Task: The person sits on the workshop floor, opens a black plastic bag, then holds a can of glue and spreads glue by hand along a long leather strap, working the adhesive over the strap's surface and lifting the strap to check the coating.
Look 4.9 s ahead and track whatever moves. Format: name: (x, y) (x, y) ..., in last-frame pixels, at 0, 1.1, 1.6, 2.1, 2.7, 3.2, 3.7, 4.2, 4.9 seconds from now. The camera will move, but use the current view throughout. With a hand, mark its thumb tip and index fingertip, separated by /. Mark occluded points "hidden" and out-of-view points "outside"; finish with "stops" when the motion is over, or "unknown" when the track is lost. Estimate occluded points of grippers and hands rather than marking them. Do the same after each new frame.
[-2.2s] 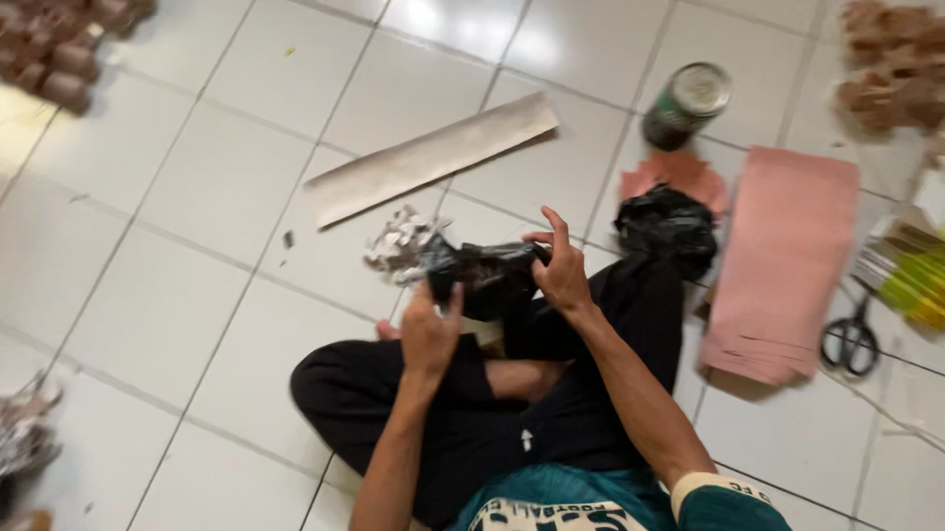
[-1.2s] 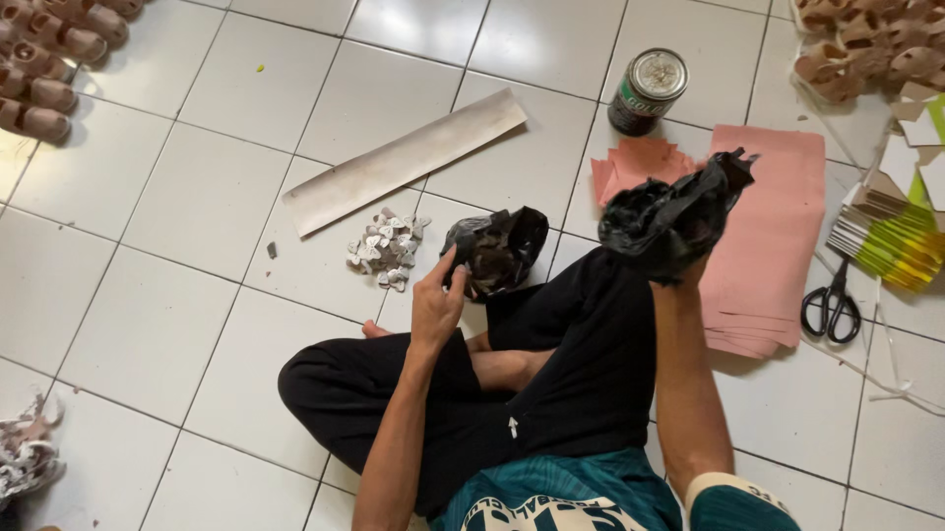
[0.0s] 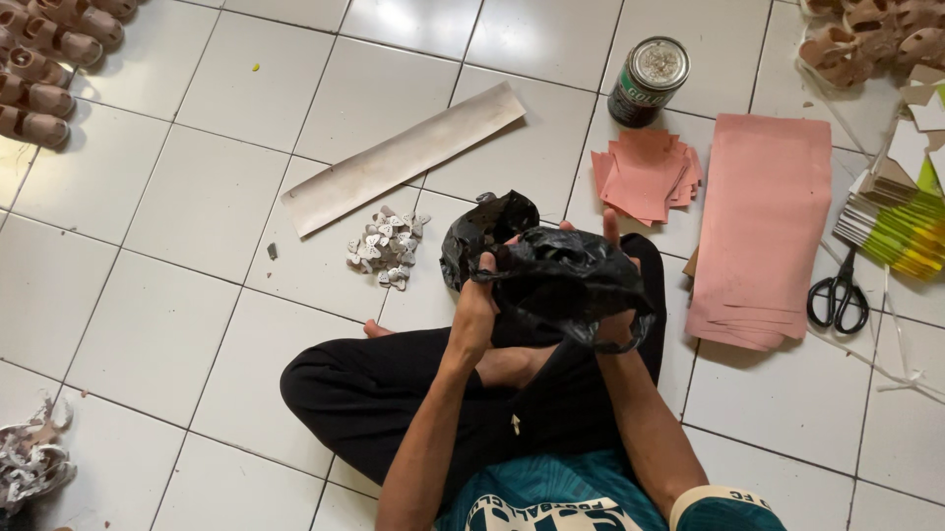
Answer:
crumpled black plastic bag: (484, 233) (517, 240) (755, 346) outside outside outside hidden hidden hidden
black plastic bag with handles: (569, 283) (539, 322) (679, 433) (793, 426) (754, 387) (735, 355) (548, 294) outside outside
left hand: (489, 253)/(513, 265) (510, 319)/(520, 301) (755, 407)/(781, 371) (769, 389)/(801, 375) (729, 351)/(742, 329) (684, 312)/(699, 298) (530, 303)/(520, 257) outside outside
right hand: (616, 253)/(599, 211) (554, 265)/(542, 255) (706, 383)/(729, 345) outside (874, 389)/(909, 420) (848, 346)/(861, 336) (536, 292)/(535, 266) (392, 460)/(338, 425) outside

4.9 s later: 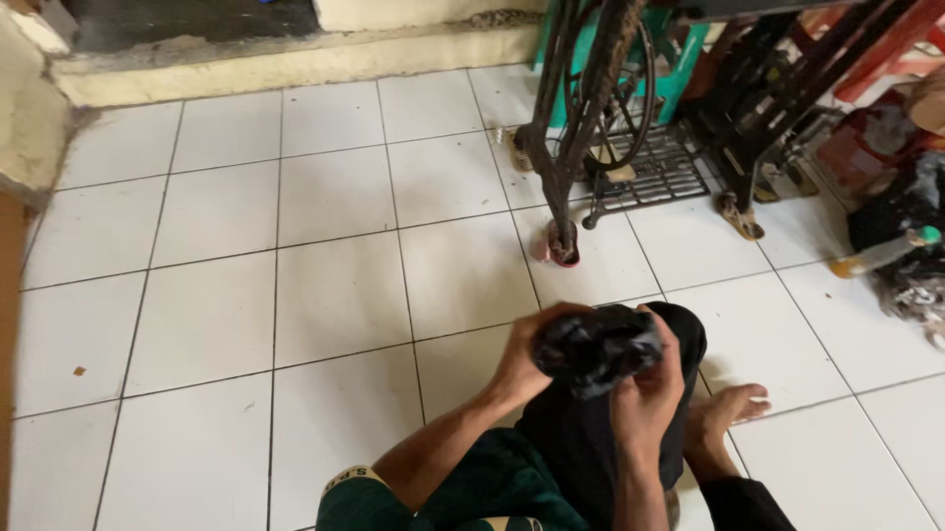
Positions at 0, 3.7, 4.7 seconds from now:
left hand: (584, 337)/(587, 305) (866, 340)/(877, 331) outside
right hand: (622, 355)/(642, 309) outside outside

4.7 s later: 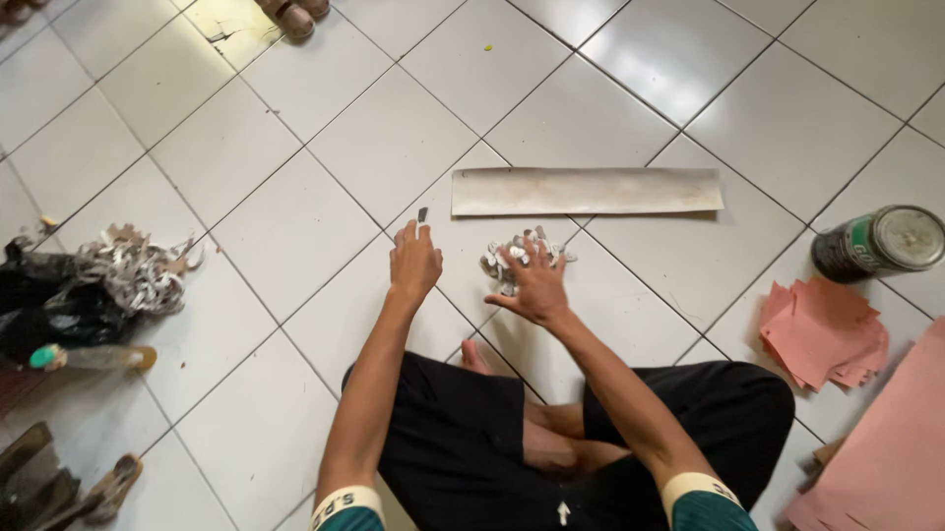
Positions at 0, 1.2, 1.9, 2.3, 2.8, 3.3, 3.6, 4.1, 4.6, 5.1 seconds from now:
long beige leather strap: (586, 192) (586, 192) (589, 202) (574, 229) (569, 229) (576, 234) (600, 216) (592, 245) (603, 242) (585, 240)
black and green glue can: (874, 245) (874, 245) (874, 245) (874, 245) (874, 245) (874, 245) (874, 245) (874, 245) (835, 230) (640, 260)
round metal can lid: (908, 236) (908, 236) (908, 236) (908, 236) (908, 236) (908, 236) (908, 236) (908, 236) (871, 213) (668, 249)
pile of small white cutouts: (524, 260) (712, 301) stops
left hand: (442, 248)/(431, 221) (464, 226)/(437, 204) (484, 201)/(480, 195) (499, 270)/(512, 258) (479, 294)/(487, 284) (463, 309)/(444, 285) (467, 289)/(457, 286) (463, 284)/(452, 277) (480, 299)/(459, 274) (492, 284)/(480, 240)
right hand: (484, 304)/(500, 248) (552, 267)/(555, 259) (693, 207)/(688, 220) (613, 176)/(611, 195) (669, 182)/(672, 181) (671, 192)/(681, 186) (705, 185)/(717, 171) (756, 215)/(815, 197) (807, 223)/(894, 196) (619, 273)/(680, 224)

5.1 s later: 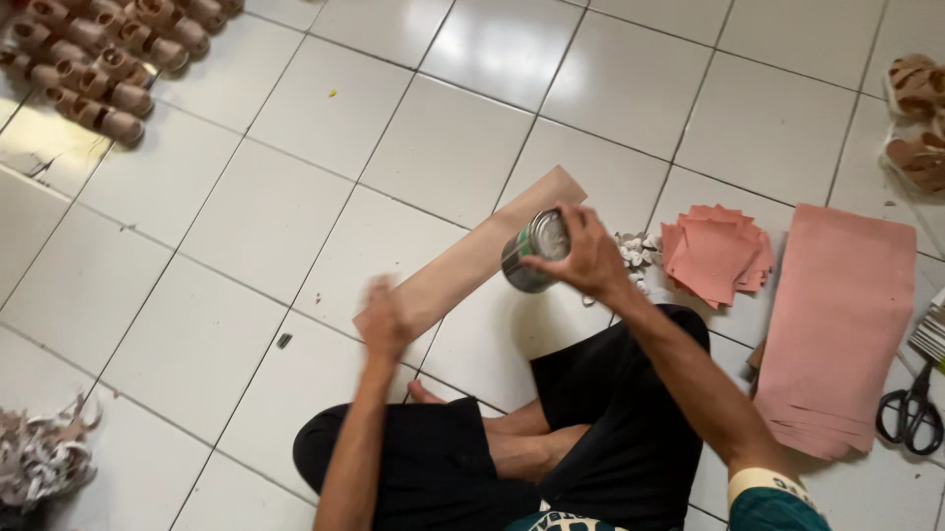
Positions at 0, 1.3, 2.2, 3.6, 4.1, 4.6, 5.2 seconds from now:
black and green glue can: (537, 251) (475, 287) (459, 225) (470, 219) (463, 233) (455, 229) (437, 239)
round metal can lid: (554, 235) (545, 305) stops
left hand: (419, 318)/(390, 282) (483, 313)/(455, 272) (456, 260)/(427, 218) (435, 239)/(468, 223) (426, 244)/(464, 229) (424, 237)/(458, 228) (408, 249)/(443, 242)
right hand: (524, 268)/(561, 204) (516, 321)/(514, 289) (541, 232)/(506, 202) (496, 291)/(492, 242) (510, 312)/(499, 262) (571, 272)/(554, 255) (588, 226)/(588, 199)

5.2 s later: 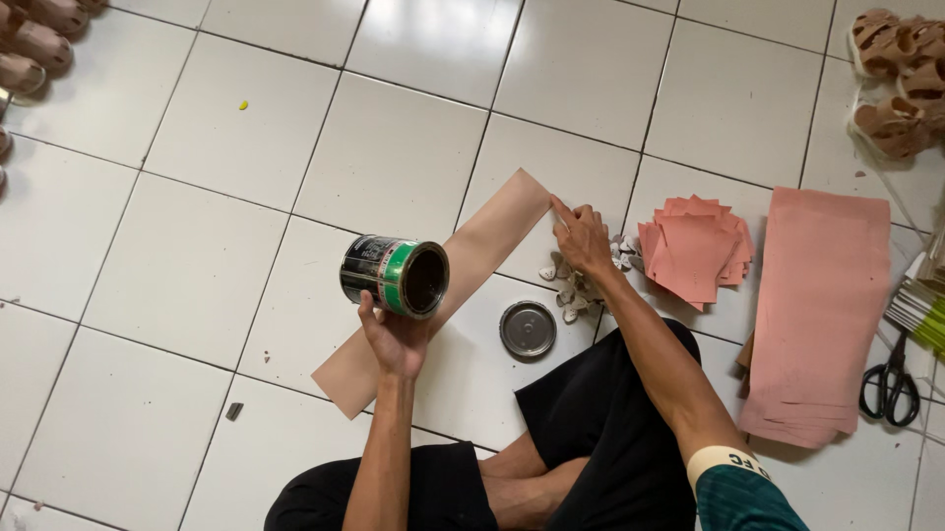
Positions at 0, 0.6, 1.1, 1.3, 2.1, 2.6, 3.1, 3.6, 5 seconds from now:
black and green glue can: (394, 274) (388, 275) (387, 276) (386, 277) (386, 278) (390, 278) (390, 278) (404, 281) (357, 284)
left hand: (362, 294)/(402, 272) (359, 296)/(392, 272) (357, 296)/(388, 274) (357, 297)/(386, 274) (358, 298)/(387, 278) (362, 299)/(391, 275) (363, 298)/(393, 278) (373, 301)/(406, 275) (329, 310)/(360, 277)
right hand: (558, 227)/(554, 196) (554, 234)/(550, 205) (541, 251)/(534, 220) (535, 260)/(526, 227) (555, 230)/(553, 199) (547, 245)/(540, 216) (525, 277)/(511, 247) (473, 322)/(451, 282) (526, 268)/(516, 236)

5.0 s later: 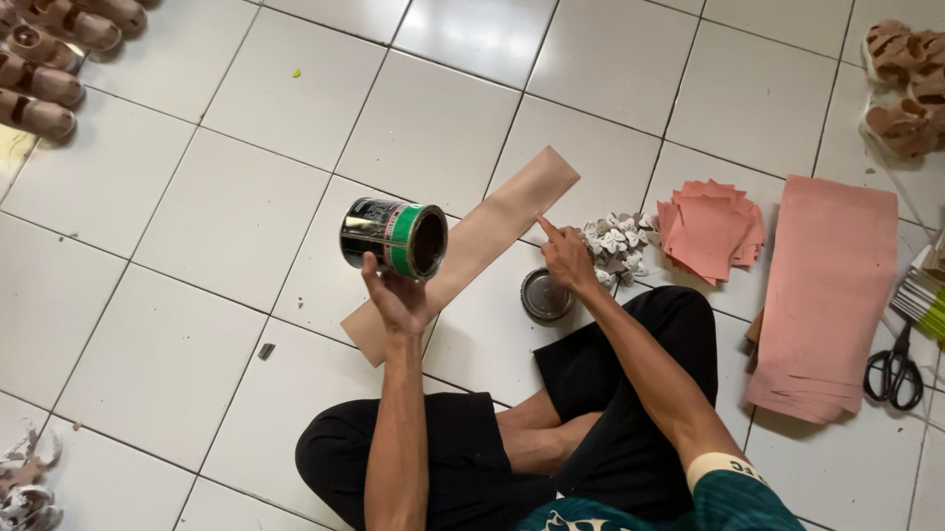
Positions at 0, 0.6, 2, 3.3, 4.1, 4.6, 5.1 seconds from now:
black and green glue can: (393, 237) (383, 242) (390, 241) (412, 241) (395, 242) stops
right hand: (548, 241)/(540, 212) (533, 249)/(525, 223) (529, 262)/(520, 234) (522, 261)/(509, 264) (519, 255)/(515, 230) (493, 288)/(487, 258) (519, 264)/(511, 233)

